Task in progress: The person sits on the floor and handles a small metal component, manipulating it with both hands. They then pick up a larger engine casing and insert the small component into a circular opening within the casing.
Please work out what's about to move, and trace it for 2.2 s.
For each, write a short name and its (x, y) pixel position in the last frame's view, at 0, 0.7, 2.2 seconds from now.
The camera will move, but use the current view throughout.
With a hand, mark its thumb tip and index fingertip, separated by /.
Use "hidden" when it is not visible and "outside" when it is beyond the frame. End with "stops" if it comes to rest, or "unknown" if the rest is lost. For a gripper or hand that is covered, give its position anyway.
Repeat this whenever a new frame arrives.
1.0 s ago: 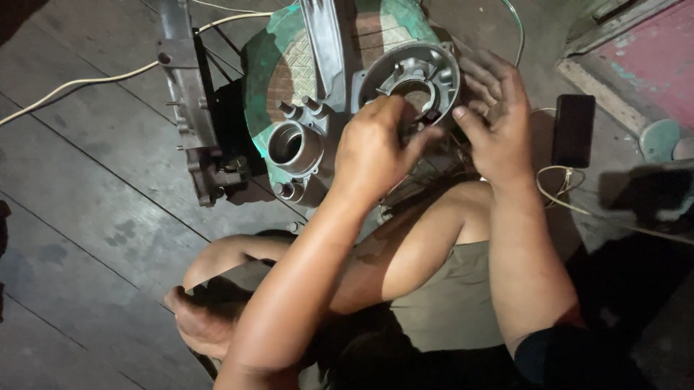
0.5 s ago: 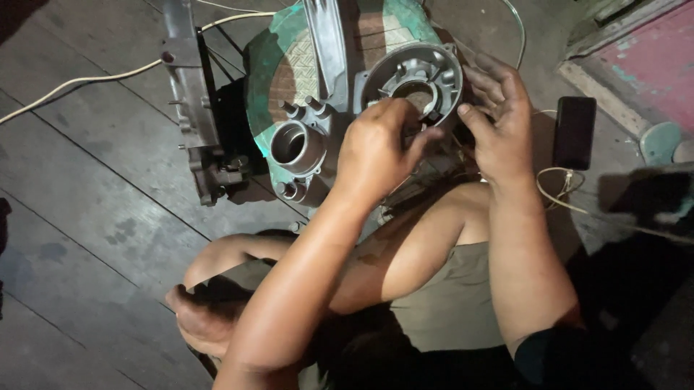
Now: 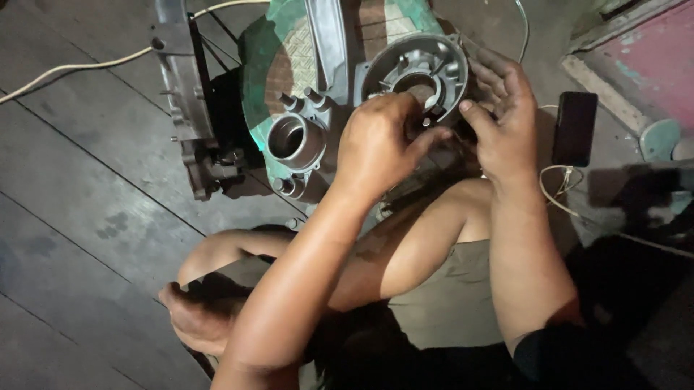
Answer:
small flat grey piece: (420, 96) hidden (392, 115)
left hand: (435, 129)/(419, 115) (434, 129)/(415, 125) (270, 181)/(248, 132)
right hand: (465, 113)/(481, 55) (455, 107)/(477, 54) (427, 128)/(416, 112)

